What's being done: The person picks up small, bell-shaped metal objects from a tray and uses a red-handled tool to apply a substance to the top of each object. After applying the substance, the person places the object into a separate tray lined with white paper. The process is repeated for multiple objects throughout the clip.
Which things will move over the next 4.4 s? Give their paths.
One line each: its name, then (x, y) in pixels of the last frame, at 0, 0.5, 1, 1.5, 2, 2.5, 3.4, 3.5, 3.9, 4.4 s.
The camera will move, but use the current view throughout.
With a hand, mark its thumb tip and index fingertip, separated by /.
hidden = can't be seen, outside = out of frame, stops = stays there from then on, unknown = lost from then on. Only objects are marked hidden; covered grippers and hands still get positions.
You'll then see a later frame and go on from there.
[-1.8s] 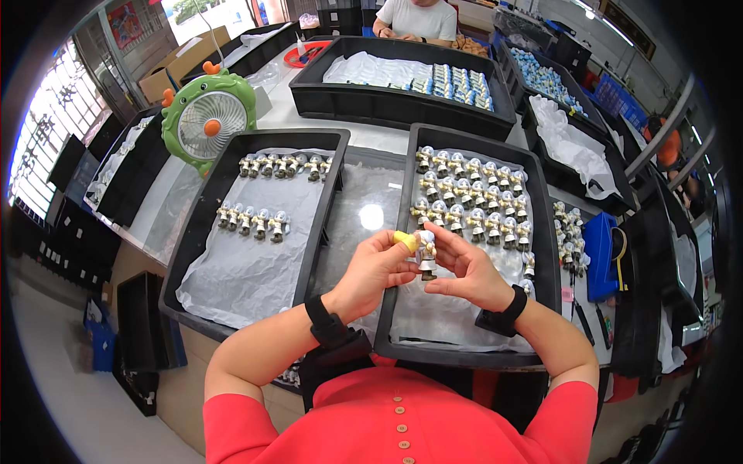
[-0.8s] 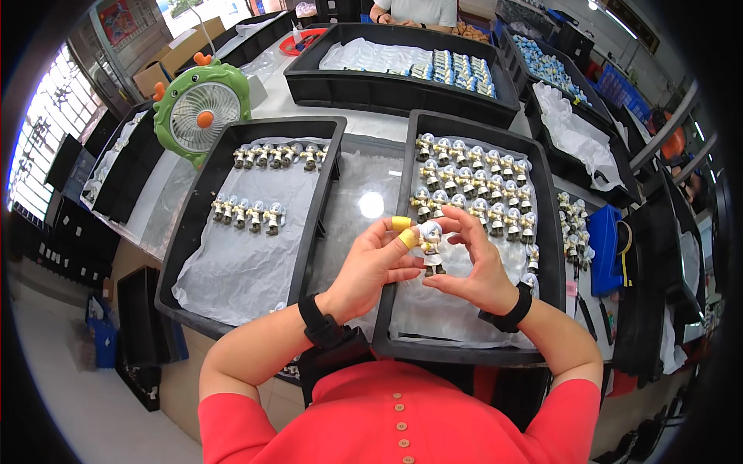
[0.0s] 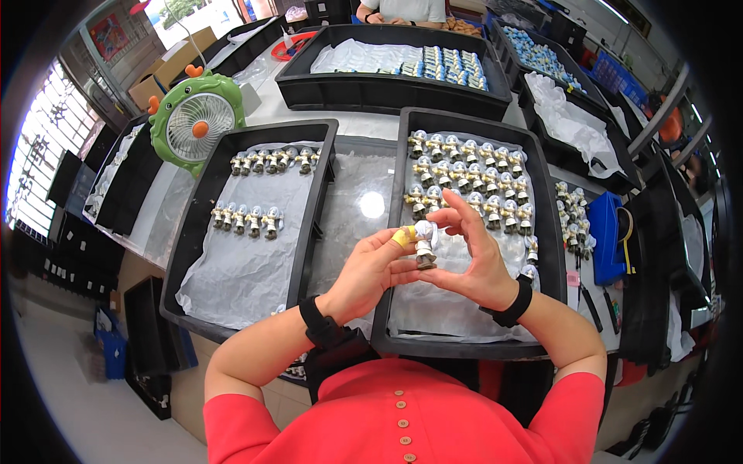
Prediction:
white-haired figurine in white and gold: (425, 245) (422, 250) (421, 253) (421, 256) (424, 253) (419, 251) (452, 253) (468, 251) (519, 244) (607, 320)
left hand: (401, 231)/(418, 233) (404, 234)/(432, 240) (401, 230)/(433, 242) (407, 234)/(432, 241) (426, 274)/(431, 227) (429, 270)/(426, 225) (421, 267)/(436, 240) (423, 270)/(436, 241) (419, 268)/(428, 245) (401, 258)/(409, 237)
right hand: (428, 276)/(447, 191) (424, 282)/(442, 195) (424, 281)/(440, 195) (424, 280)/(436, 197) (432, 275)/(441, 200) (428, 272)/(434, 217) (460, 276)/(457, 224) (470, 272)/(467, 220) (519, 261)/(521, 217) (600, 334)/(616, 301)

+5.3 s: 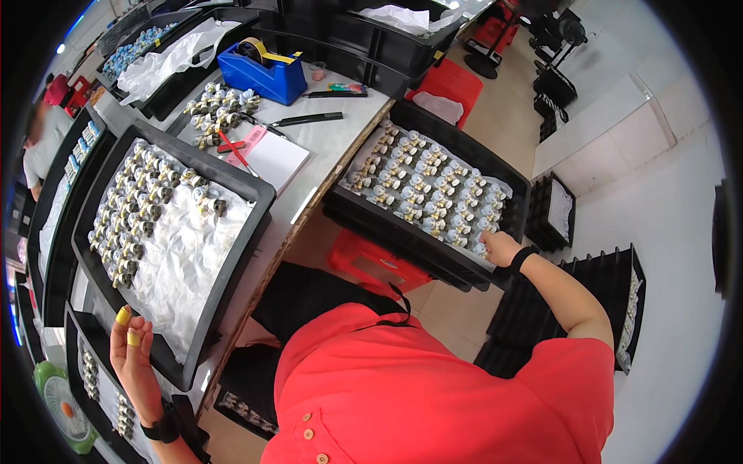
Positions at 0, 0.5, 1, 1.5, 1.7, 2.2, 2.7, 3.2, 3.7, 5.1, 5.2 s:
white-haired figurine in white and gold: (210, 203) (210, 203) (210, 203) (210, 203) (210, 203) (218, 194) (114, 302) (125, 302) (127, 298) (125, 306) (125, 306)
left hand: (129, 329)/(126, 308) (132, 330)/(128, 310) (136, 329)/(130, 308) (146, 325)/(143, 303) (152, 327)/(147, 306) (160, 323)/(157, 301) (121, 318)/(103, 290) (129, 315)/(118, 295) (130, 316)/(118, 296) (123, 316)/(116, 300) (123, 316)/(117, 299)
right hand: (490, 254)/(483, 242) (486, 257)/(487, 244) (484, 265)/(490, 220) (451, 205)/(442, 188) (286, 133)/(273, 121) (232, 199)/(216, 181) (127, 300)/(105, 285) (132, 307)/(111, 291) stops

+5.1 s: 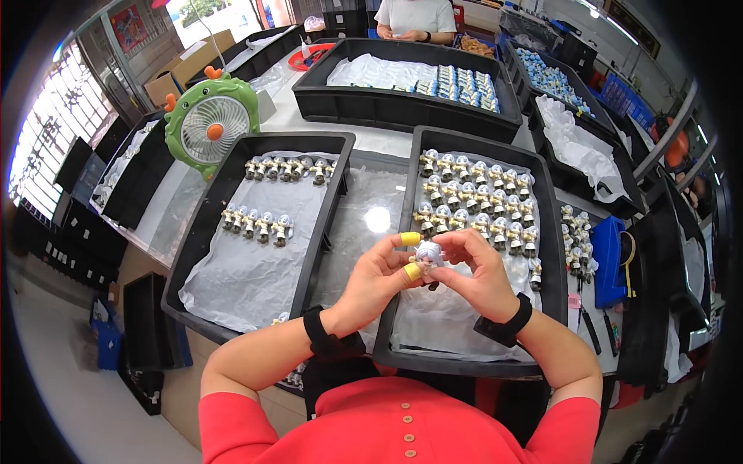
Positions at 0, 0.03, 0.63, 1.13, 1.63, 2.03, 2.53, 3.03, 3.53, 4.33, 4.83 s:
left hand: (420, 265)/(420, 238) (419, 264)/(420, 238) (411, 256)/(418, 241) (414, 258)/(419, 241) (406, 253)/(426, 240) (420, 265)/(432, 233) (416, 258)/(433, 234) (415, 256)/(431, 235) stops
right hand: (435, 271)/(437, 240) (436, 270)/(437, 240) (442, 262)/(435, 241) (442, 260)/(436, 241) (424, 301)/(425, 248) (423, 299)/(436, 231) (424, 298)/(439, 230) (425, 298)/(435, 236) (425, 296)/(433, 234) (427, 292)/(442, 256) (426, 295)/(437, 233)

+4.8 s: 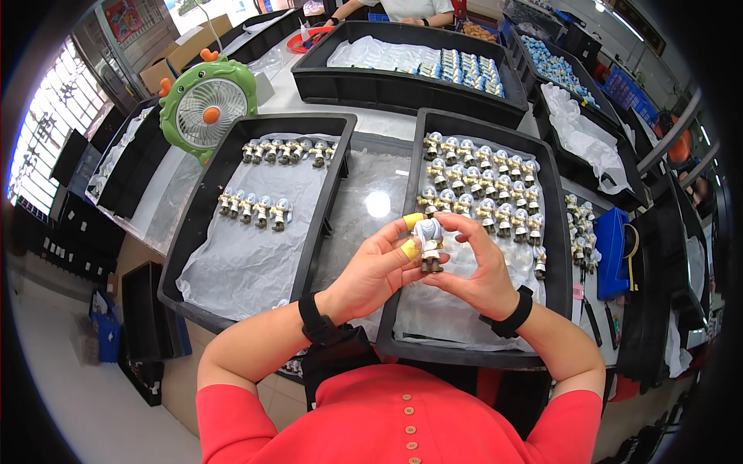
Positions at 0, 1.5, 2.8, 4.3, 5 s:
white-haired figurine in white and gold: (430, 245) (428, 234) (423, 240) (301, 225) (290, 218)
left hand: (417, 238)/(429, 219) (421, 247)/(410, 215) (434, 257)/(426, 211) (306, 216)/(299, 205) (284, 191)/(278, 178)
right hand: (431, 282)/(443, 218) (443, 262)/(445, 248) (438, 274)/(442, 233) (457, 252)/(453, 231) (456, 255)/(451, 241)

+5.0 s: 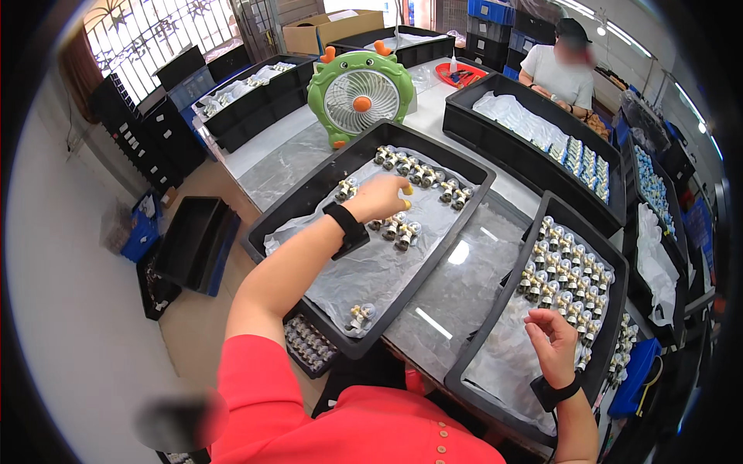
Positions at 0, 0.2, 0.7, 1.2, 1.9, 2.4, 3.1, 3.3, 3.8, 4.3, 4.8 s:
white-haired figurine in white and gold: (584, 357) (584, 357) (584, 357) (583, 356) (581, 355) (569, 338) (506, 324) (511, 321) (519, 324) (528, 326) (533, 323)
left hand: (407, 208)/(405, 193) (397, 232)/(406, 208) (402, 250)/(418, 233) (393, 246)/(414, 229) (513, 368)/(521, 368) (533, 342)/(531, 326) (518, 328)/(519, 317) (521, 326)/(524, 316) (523, 330)/(532, 318) (487, 325)/(499, 286) (313, 276)/(320, 242)
right hand: (531, 328)/(532, 315) (530, 327)/(530, 314) (529, 326)/(528, 316) (582, 305)/(579, 298) (581, 365)/(584, 344) (565, 359)/(580, 331) (509, 352)/(528, 304) (511, 352)/(533, 301) (503, 348)/(533, 300) (515, 351)/(543, 303) (519, 348)/(548, 299)

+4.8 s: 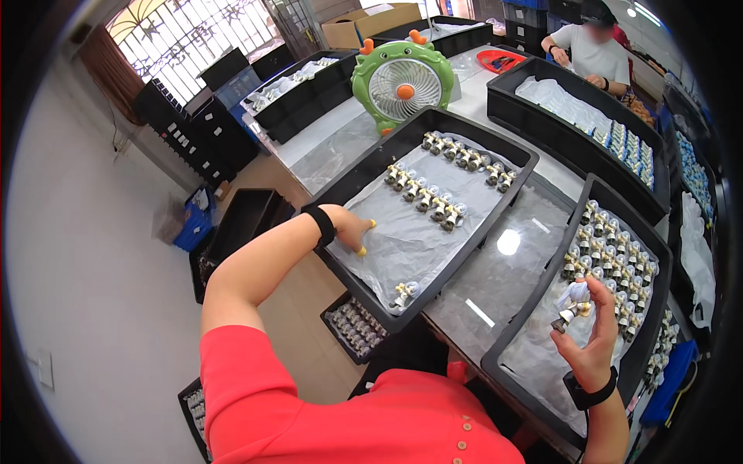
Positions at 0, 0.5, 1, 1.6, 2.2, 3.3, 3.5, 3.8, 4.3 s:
white-haired figurine in white and gold: (572, 306) (573, 305) (573, 305) (573, 304) (572, 302) (566, 300) (557, 304) (546, 308) (545, 304)
left hand: (361, 257)/(369, 226) (363, 264)/(364, 238) (367, 275)/(365, 253) (393, 296)/(402, 276) outside (546, 280)/(554, 268) (550, 291)/(556, 276) (551, 306)/(555, 286) (547, 315)/(553, 279)
right hand: (558, 334)/(589, 282) (561, 336)/(588, 280) (562, 334)/(588, 279) (560, 333)/(588, 278) (560, 329)/(587, 277) (552, 327)/(582, 277) (545, 330)/(573, 281) (533, 333)/(561, 286) (533, 329)/(561, 284)

